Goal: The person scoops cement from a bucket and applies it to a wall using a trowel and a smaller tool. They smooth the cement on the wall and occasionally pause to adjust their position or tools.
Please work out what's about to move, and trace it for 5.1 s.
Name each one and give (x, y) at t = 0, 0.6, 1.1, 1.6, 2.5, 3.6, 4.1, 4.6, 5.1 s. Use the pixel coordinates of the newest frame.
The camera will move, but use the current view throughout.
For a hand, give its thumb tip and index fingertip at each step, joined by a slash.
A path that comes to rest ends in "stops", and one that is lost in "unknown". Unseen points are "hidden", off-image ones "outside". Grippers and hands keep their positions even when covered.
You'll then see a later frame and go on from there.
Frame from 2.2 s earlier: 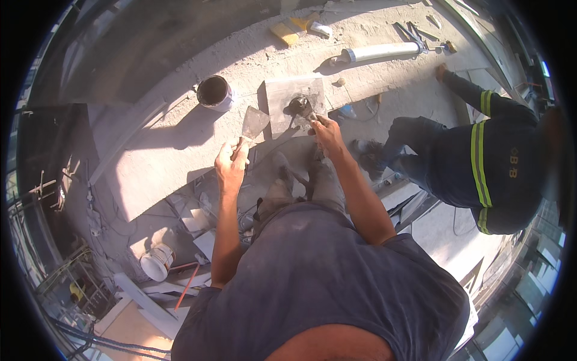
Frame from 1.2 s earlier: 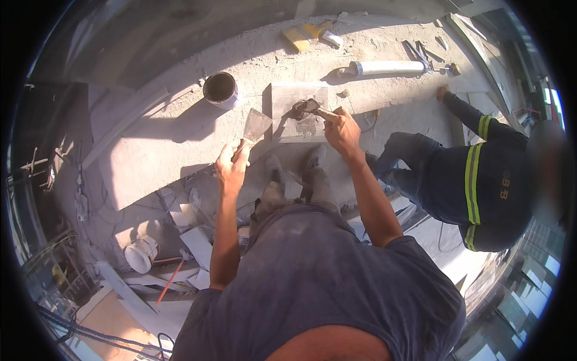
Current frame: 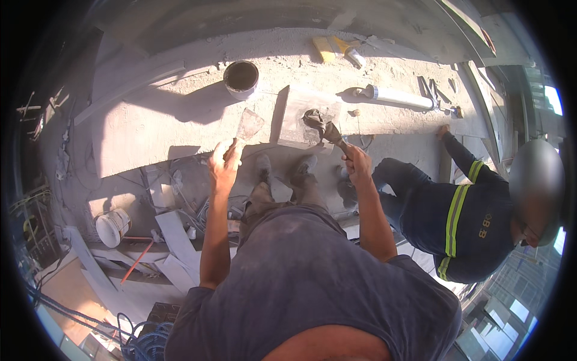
wide putty knife with light wooden handle: (243, 134) (249, 145) (253, 134) (256, 135) (248, 144) (258, 141) (248, 141) (240, 148) (245, 139)
putty knife with darker handle: (339, 142) (308, 105) (331, 123) (327, 150) (331, 138) (331, 127) (345, 100) (332, 118) (330, 137)
left hand: (238, 148)/(234, 142) (237, 165)/(234, 155) (245, 145)/(244, 138) (246, 145)/(244, 140) (238, 155)/(239, 148) (248, 150)/(248, 143) (240, 153)/(237, 144) (237, 158)/(232, 150) (239, 150)/(237, 143)
right hand: (351, 142)/(345, 142) (305, 101)/(305, 94) (340, 138)/(332, 124) (333, 152)/(328, 148) (333, 146)/(332, 135) (335, 139)/(335, 130) (346, 94)/(346, 96) (345, 123)/(333, 110) (333, 145)/(332, 137)

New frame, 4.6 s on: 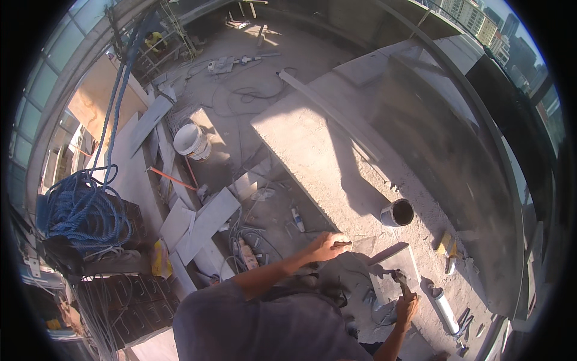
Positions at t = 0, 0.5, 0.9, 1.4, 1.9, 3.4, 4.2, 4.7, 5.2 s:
wide putty knife with light wooden handle: (352, 245) (362, 244) (362, 251) (361, 247) (370, 250) (356, 251) (340, 264) (346, 265) (364, 252)
putty knife with darker handle: (404, 285) (391, 295) (398, 289) (401, 286) (393, 292) (379, 297) (395, 287) stops
left hand: (345, 247)/(347, 239) (354, 245)/(355, 240) (354, 251)/(356, 245) (351, 248)/(353, 243) (360, 249)/(362, 245) (348, 250)/(349, 245) (332, 265)/(334, 259) (338, 265)/(340, 259) (357, 250)/(359, 246)
right hand: (407, 295)/(409, 282) (388, 301)/(391, 296) (393, 298)/(401, 290) (395, 299)/(400, 287) (387, 304)/(394, 296) (378, 300)/(380, 296) (390, 301)/(397, 289) (388, 301)/(396, 291) (391, 297)/(398, 292)

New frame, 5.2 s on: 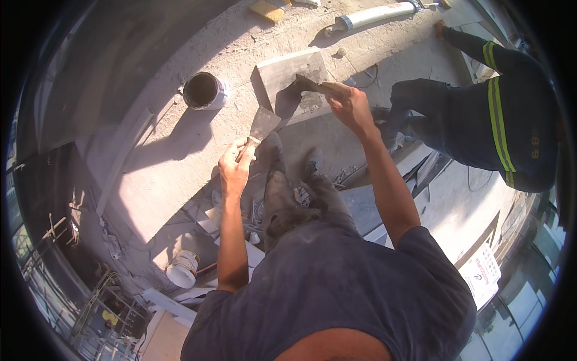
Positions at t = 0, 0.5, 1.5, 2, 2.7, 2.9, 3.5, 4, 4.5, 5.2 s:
wide putty knife with light wooden handle: (256, 134) (247, 129) (345, 147) (303, 88) (286, 72) (295, 73) (273, 70) (258, 62) stops
putty knife with darker handle: (316, 88) (315, 101) (391, 146) (340, 105) (321, 79) (325, 78) (328, 50) (297, 14) (294, 2) (296, 2)
left hand: (251, 148)/(249, 140) (240, 140)/(240, 133) (337, 148)/(340, 140) (301, 91)/(300, 87) (284, 76)/(281, 70) (293, 77)/(290, 70) (274, 72)/(269, 67) (262, 67)/(254, 61) stops
right hand: (329, 97)/(324, 85) (335, 116)/(320, 103) (394, 157)/(396, 147) (345, 113)/(340, 107) (327, 87)/(323, 81) (331, 87)/(326, 80) (326, 60)/(332, 51) (295, 22)/(299, 13) (292, 8)/(295, 1) (293, 11)/(292, 5)

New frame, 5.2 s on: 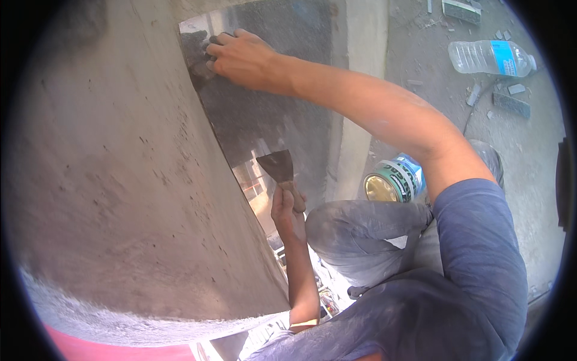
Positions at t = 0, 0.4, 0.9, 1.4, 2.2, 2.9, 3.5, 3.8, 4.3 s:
wide putty knife with light wooden handle: (285, 180) (291, 173) (294, 157) (288, 173) (295, 172) (291, 170) (293, 167) (297, 163) (310, 155)
putty knife with darker handle: (209, 63) (220, 53) (324, 128) (269, 69) (214, 62) (206, 61) (222, 59) (293, 110) (325, 105)
left hand: (286, 190)/(287, 177) (290, 182)/(294, 171) (291, 168)/(284, 157) (285, 183)/(276, 174) (296, 183)/(294, 175) (292, 182)/(289, 174) (294, 179)/(293, 170) (297, 176)/(298, 165) (303, 168)/(305, 157)
right hand: (231, 66)/(218, 64) (246, 64)/(233, 60) (362, 131)/(330, 124) (306, 76)/(272, 68) (234, 61)/(212, 66) (227, 79)/(217, 75) (245, 82)/(230, 76) (319, 104)/(293, 107) (353, 100)/(328, 106)

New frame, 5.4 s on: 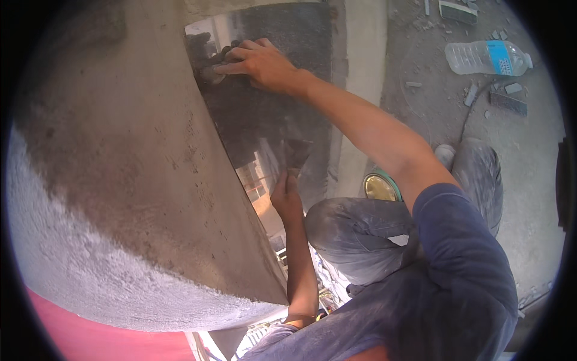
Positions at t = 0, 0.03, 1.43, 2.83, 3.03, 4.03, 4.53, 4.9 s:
wide putty knife with light wooden handle: (294, 166) (295, 167) (298, 164) (292, 148) (279, 161) (295, 163) stops
putty knife with darker handle: (220, 69) (219, 70) (217, 68) (316, 122) (321, 90) (214, 65) (219, 56) (216, 57)
right hand: (253, 70)/(219, 70) (251, 70)/(217, 71) (232, 87)/(221, 75) (343, 123)/(316, 122) (344, 95)/(315, 88) (235, 64)/(214, 68) (245, 65)/(220, 58) (237, 75)/(216, 59)

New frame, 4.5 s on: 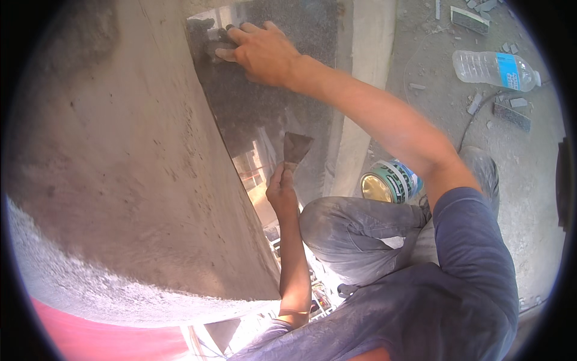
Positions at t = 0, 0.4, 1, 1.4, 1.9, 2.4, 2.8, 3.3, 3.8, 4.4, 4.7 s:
wide putty knife with light wooden handle: (291, 161) (293, 158) (295, 158) (296, 159) (295, 161) (291, 160) (312, 155) (324, 152) (548, 214) hidden hidden
putty knife with darker handle: (222, 49) (219, 50) (217, 59) (215, 56) (227, 61) (270, 73) (332, 139) (428, 90) hidden hidden hidden
left hand: (287, 170)/(283, 162) (288, 169)/(284, 161) (290, 168)/(286, 160) (290, 169)/(287, 160) (290, 170)/(285, 162) (287, 169)/(287, 161) (307, 159)/(311, 151) (321, 164)/(328, 142) (507, 269)/(523, 157) unknown
right hand: (248, 60)/(222, 51) (239, 69)/(218, 52) (242, 63)/(214, 66) (235, 55)/(210, 63) (246, 68)/(228, 68) (286, 82)/(274, 79) (349, 143)/(321, 141) (457, 118)/(435, 88) (510, 294)/(530, 265) unknown

